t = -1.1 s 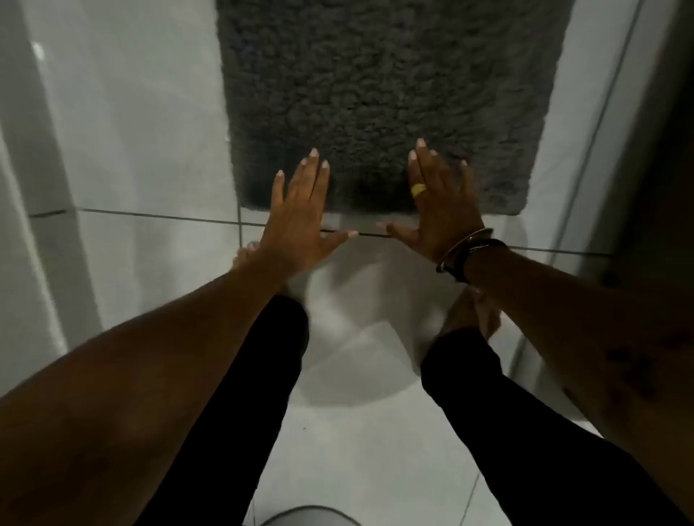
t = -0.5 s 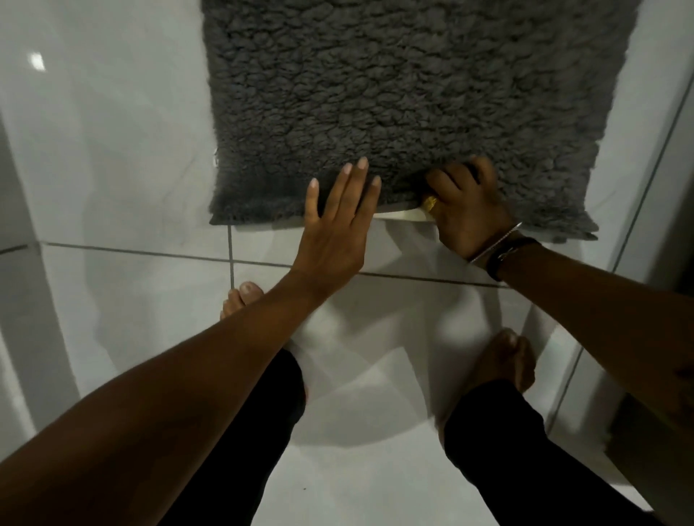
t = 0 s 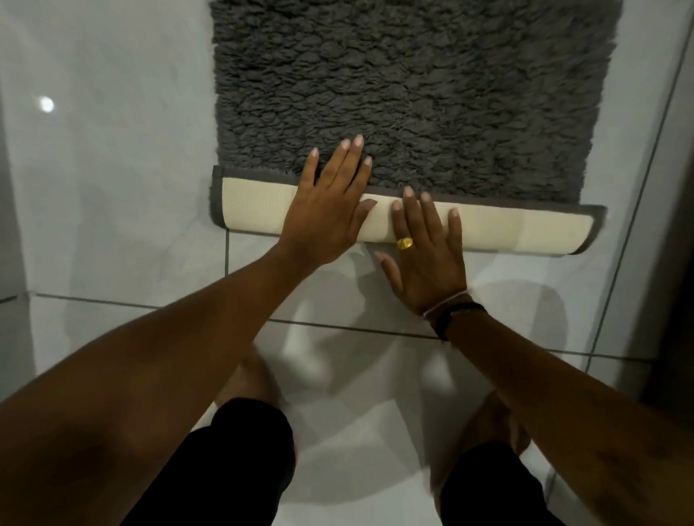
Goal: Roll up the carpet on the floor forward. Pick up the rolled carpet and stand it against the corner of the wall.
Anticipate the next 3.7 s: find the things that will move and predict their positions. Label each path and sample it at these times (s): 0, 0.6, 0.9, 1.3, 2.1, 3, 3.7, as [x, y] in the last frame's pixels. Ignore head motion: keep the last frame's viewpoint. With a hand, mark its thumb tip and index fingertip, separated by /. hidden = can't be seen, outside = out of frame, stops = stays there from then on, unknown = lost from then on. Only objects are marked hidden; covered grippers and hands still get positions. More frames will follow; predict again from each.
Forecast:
gray shaggy carpet with cream backing: [410, 125] outside outside outside outside outside hidden
left hand: [365, 193]/[357, 154] [386, 70]/[368, 41] [371, 67]/[352, 24] outside outside outside unknown
right hand: [381, 244]/[403, 196] [382, 141]/[410, 91] [401, 15]/outside outside outside outside unknown

